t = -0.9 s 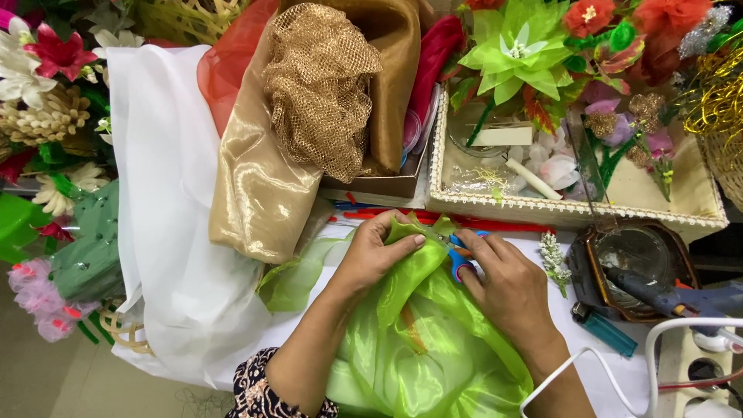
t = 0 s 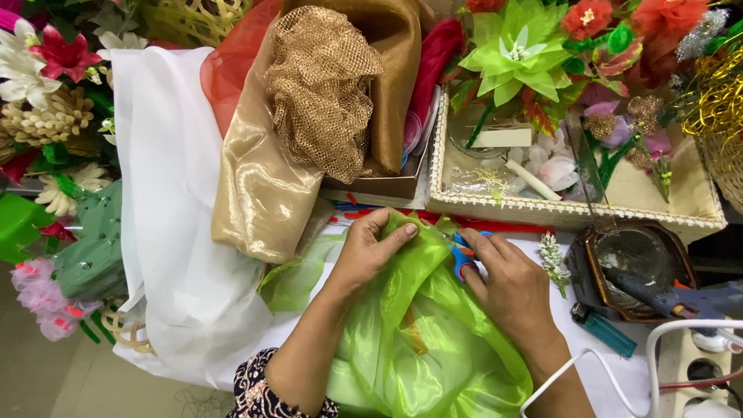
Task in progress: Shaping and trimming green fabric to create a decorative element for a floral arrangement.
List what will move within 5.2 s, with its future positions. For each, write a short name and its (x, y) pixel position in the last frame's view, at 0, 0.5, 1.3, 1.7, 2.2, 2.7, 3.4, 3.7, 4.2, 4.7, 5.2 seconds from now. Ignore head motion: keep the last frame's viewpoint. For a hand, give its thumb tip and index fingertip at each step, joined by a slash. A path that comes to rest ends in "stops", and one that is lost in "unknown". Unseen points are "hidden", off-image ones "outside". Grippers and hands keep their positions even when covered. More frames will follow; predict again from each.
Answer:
blue-handled scissors: (460, 252) (463, 253) (463, 250) (460, 252) (459, 254) (456, 253) (510, 231) (515, 240) (516, 274) (515, 266) (513, 282)
left hand: (418, 227)/(416, 229) (421, 228)/(417, 232) (416, 234)/(412, 222) (420, 232)/(411, 236) (421, 232)/(408, 239) (425, 240)/(407, 246) (384, 216)/(384, 213) (362, 216)/(364, 208) (342, 228)/(337, 202) (364, 214)/(375, 195) (316, 211)/(327, 218)
right hand: (465, 267)/(463, 233) (468, 266)/(462, 233) (467, 266)/(468, 231) (463, 269)/(464, 232) (464, 268)/(464, 232) (460, 266)/(463, 232) (510, 247)/(521, 219) (519, 248)/(524, 221) (516, 283)/(524, 260) (524, 278)/(524, 273) (470, 269)/(454, 241)

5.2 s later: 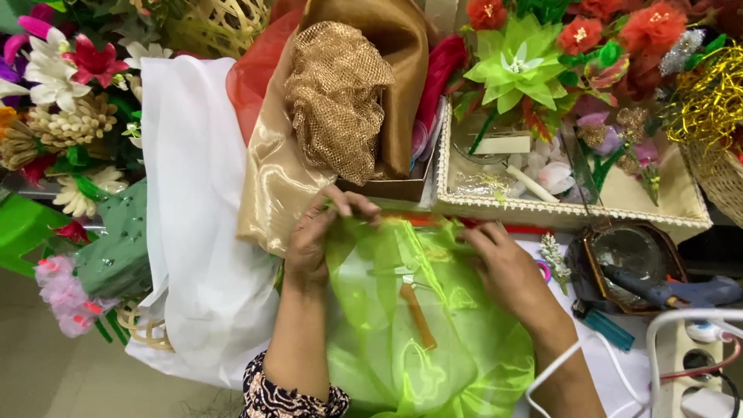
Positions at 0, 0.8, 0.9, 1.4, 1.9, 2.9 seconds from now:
sheer green fabric: (430, 319) (423, 327) (421, 325) (441, 311) (452, 302) (446, 315)
left hand: (335, 207)/(345, 214) (311, 187)/(320, 188) (320, 188)/(329, 187) (353, 192)/(372, 180) (350, 189)/(362, 179) (356, 194)/(365, 190)
right hand: (475, 267)/(460, 240) (475, 298)/(456, 268) (460, 299)/(452, 246) (519, 239)/(513, 236) (579, 249)/(537, 211) (571, 219)/(573, 220)

